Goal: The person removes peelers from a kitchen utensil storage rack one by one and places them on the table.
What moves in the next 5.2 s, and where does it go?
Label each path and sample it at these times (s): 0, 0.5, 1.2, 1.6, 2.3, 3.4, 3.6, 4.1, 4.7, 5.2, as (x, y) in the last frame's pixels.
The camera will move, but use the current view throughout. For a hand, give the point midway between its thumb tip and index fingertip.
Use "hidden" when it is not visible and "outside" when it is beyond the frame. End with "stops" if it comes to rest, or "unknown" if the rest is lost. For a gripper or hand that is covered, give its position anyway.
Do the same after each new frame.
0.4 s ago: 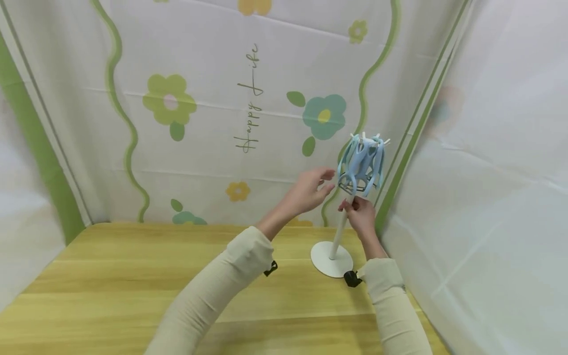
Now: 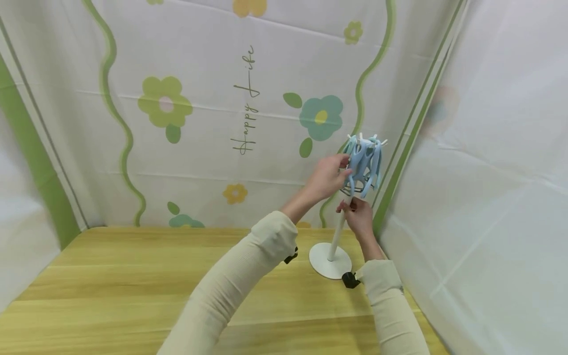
blue Y-shaped peeler: (353, 169) (356, 168) (351, 161) (343, 167) (325, 190) (310, 219) (307, 225) (302, 237) (304, 255) (302, 268)
left hand: (353, 164) (359, 166) (356, 161) (347, 171) (329, 194) (312, 222) (310, 226) (305, 236) (305, 255) (303, 268)

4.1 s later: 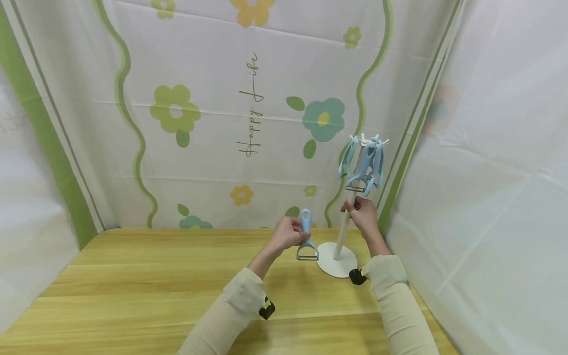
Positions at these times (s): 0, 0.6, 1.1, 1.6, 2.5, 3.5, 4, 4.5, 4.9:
blue Y-shaped peeler: (306, 235) (308, 253) (306, 265) (306, 274) (306, 281) stops
left hand: (309, 235) (310, 253) (308, 266) (306, 277) (303, 278) (308, 255) (331, 223) (352, 195) (364, 170)

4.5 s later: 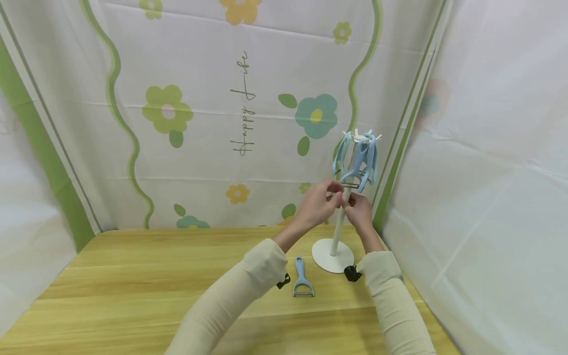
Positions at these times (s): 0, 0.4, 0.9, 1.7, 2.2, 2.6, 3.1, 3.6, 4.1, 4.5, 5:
blue Y-shaped peeler: (358, 166) (358, 166) (359, 169) (360, 164) (356, 166) (350, 169) (342, 174) (338, 181) (332, 187) (323, 201) (315, 216)
left hand: (345, 191) (356, 166) (363, 161) (366, 158) (360, 162) (352, 167) (345, 173) (341, 180) (335, 187) (327, 201) (318, 216)

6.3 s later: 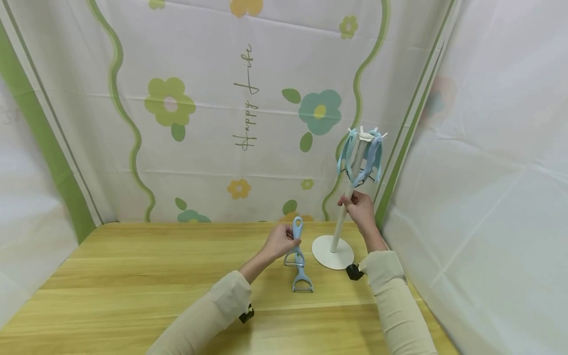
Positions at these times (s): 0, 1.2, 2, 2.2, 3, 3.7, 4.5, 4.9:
blue Y-shaped peeler: (296, 242) (284, 262) (279, 270) stops
left hand: (299, 242) (285, 265) (278, 271) (278, 270) (277, 269) (294, 245) (330, 220) (345, 203)

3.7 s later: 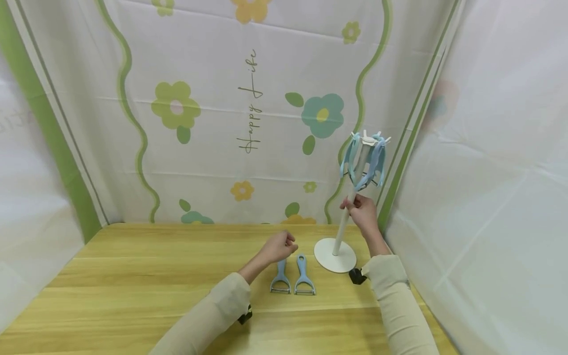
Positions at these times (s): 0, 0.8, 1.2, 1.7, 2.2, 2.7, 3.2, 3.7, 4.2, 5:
blue Y-shaped peeler: (372, 168) (372, 168) (372, 168) (365, 169) (364, 168) (363, 168) (365, 161) (354, 169) (332, 190) (289, 224)
left hand: (296, 247) (332, 223) (348, 206) (352, 195) (358, 165) (368, 161) (371, 156) (360, 164) (338, 186) (294, 219)

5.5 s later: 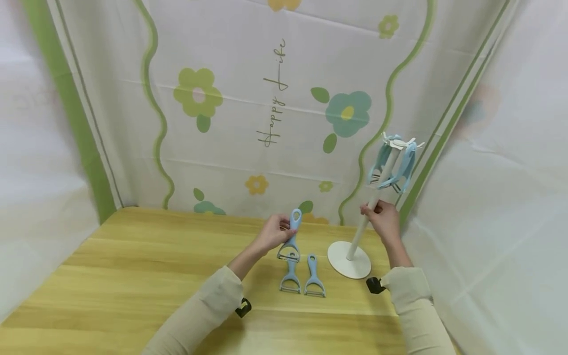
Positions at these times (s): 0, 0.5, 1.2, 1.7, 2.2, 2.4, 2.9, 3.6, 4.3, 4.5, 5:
blue Y-shaped peeler: (292, 236) (284, 249) (277, 265) (277, 269) (277, 271) (277, 271) (281, 280) stops
left hand: (297, 232) (282, 244) (275, 263) (272, 265) (272, 265) (271, 265) (270, 263) (301, 232) (357, 193) (368, 180) (392, 161)

